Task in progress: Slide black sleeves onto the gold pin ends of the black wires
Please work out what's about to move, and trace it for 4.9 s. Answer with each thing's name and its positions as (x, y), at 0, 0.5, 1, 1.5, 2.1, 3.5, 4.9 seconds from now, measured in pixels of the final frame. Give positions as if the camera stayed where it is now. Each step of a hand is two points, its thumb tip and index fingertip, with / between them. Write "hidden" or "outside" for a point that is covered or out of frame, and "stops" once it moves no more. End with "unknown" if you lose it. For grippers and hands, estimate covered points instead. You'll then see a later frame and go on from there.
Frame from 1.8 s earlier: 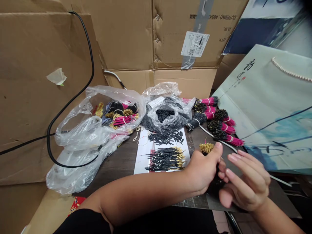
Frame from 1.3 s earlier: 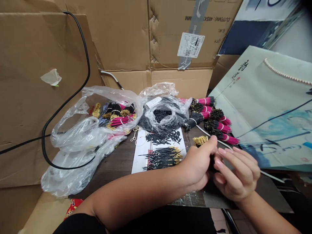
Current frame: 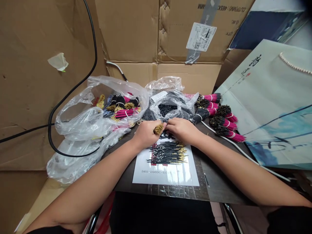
bundle of black wires with gold pins: (158, 130) (161, 136) (161, 136) (168, 149) (161, 134) (163, 142) (166, 140)
small black sleeve: (206, 180) (206, 180) (203, 169) (198, 153) (196, 154) hidden hidden
left hand: (165, 126)/(157, 133) (169, 132)/(159, 138) (171, 132)/(158, 139) (185, 160)/(168, 164) (175, 142)/(164, 145) (171, 138)/(160, 143) (172, 137)/(171, 138)
right hand: (168, 130)/(166, 129) (209, 180)/(204, 170) (205, 176)/(204, 167) (201, 155)/(197, 146) (201, 152)/(199, 151) (178, 129)/(178, 131) (178, 137)/(172, 133)

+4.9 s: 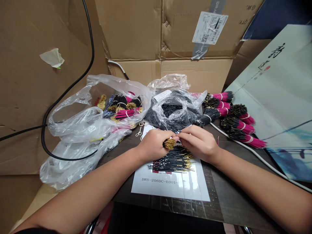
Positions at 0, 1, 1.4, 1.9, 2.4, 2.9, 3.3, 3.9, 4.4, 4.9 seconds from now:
bundle of black wires with gold pins: (169, 144) (171, 156) (170, 155) (177, 161) (179, 161) (178, 160) (176, 162) (178, 164) stops
left hand: (177, 141)/(176, 141) (182, 152)/(186, 152) (182, 151)/(187, 150) (185, 156)/(184, 148) (180, 151)/(177, 148) (182, 153)/(175, 150) (183, 153)/(183, 147) stops
right hand: (184, 141)/(176, 136) (198, 149)/(192, 143) (195, 151)/(191, 144) (197, 162)/(192, 153) (197, 166)/(190, 155) (189, 166)/(183, 152) (191, 151)/(187, 146) (193, 163)/(189, 158) stops

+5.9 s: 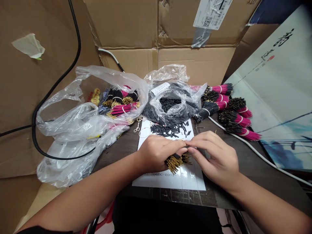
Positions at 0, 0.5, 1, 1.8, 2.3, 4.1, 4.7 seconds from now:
bundle of black wires with gold pins: (173, 161) (175, 162) (177, 160) (178, 160) (170, 145) (166, 143) (152, 131)
left hand: (183, 153)/(187, 146) (183, 153)/(184, 148) (183, 151)/(181, 146) (183, 149)/(180, 145) (185, 146)/(178, 152) (186, 145)/(178, 160) (163, 125)/(154, 135)
right hand: (192, 150)/(187, 143) (195, 161)/(193, 158) (192, 161)/(192, 160) (191, 159)/(189, 155) (181, 168)/(190, 139) (176, 179)/(164, 155) (167, 110)/(169, 110)

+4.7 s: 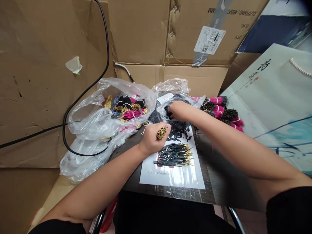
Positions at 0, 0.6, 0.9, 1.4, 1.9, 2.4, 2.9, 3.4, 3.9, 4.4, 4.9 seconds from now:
bundle of black wires with gold pins: (161, 133) (165, 139) (165, 142) (175, 154) (177, 155) (180, 153) (180, 152) (174, 146) (175, 147) (175, 144) (177, 149)
left hand: (171, 129)/(163, 136) (173, 134)/(169, 139) (174, 136)/(171, 139) (179, 146)/(176, 146) (181, 145)/(177, 146) (182, 144)/(174, 146) (181, 147)/(176, 148) (185, 145)/(187, 146) (186, 147)/(185, 148) (188, 145)/(186, 151) (185, 147)/(184, 148)
right hand: (172, 116)/(173, 117) (175, 109)/(174, 112) (177, 106)/(174, 107) (192, 153)/(188, 148) (194, 153)/(190, 149) (191, 156)/(187, 143) (193, 153)/(187, 141) (193, 152)/(189, 146) (193, 151)/(190, 146) (194, 151)/(190, 147) (196, 153)/(191, 143)

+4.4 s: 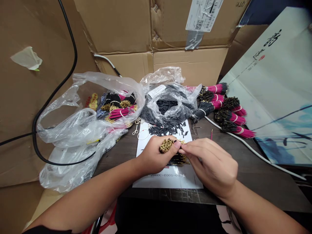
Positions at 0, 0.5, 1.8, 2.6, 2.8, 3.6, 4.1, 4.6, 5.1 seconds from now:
bundle of black wires with gold pins: (166, 146) (168, 152) (172, 159) (170, 155) (171, 154) (168, 153) (175, 156) (176, 156) (177, 159)
left hand: (180, 146)/(179, 152) (176, 149)/(176, 150) (182, 160)/(176, 150) (177, 152)/(175, 147) (177, 152)/(175, 146) (175, 150)/(173, 147) (181, 154)/(176, 149) (181, 152)/(173, 150) (180, 155)/(174, 152)
right hand: (187, 153)/(181, 150) (189, 154)/(182, 146) (186, 161)/(186, 158) (180, 165)/(176, 150) (183, 159)/(179, 141) (187, 149)/(184, 146) (187, 157)/(184, 153) (188, 158)/(183, 155) (190, 160)/(183, 156)

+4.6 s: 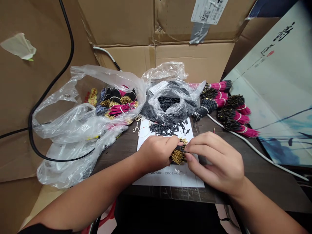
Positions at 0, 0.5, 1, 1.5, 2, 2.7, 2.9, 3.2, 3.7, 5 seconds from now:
bundle of black wires with gold pins: (177, 155) (178, 157) (176, 154) (166, 149) (164, 155) (171, 157) (171, 156) (174, 154) (175, 155) (174, 146)
left hand: (183, 151)/(174, 148) (182, 153)/(176, 150) (176, 154)/(181, 147) (184, 153)/(182, 158) (183, 155)/(182, 158) (181, 153)/(178, 148) (182, 154)/(178, 148) (184, 156)/(180, 147) (185, 156)/(180, 147) (169, 145)/(177, 141)
right hand: (191, 156)/(186, 154) (192, 159)/(186, 154) (179, 174)/(179, 144) (173, 166)/(178, 170) (173, 186)/(203, 155) (187, 150)/(182, 146) (187, 149)/(182, 145) (194, 146)/(192, 143) (191, 155)/(191, 153) unknown

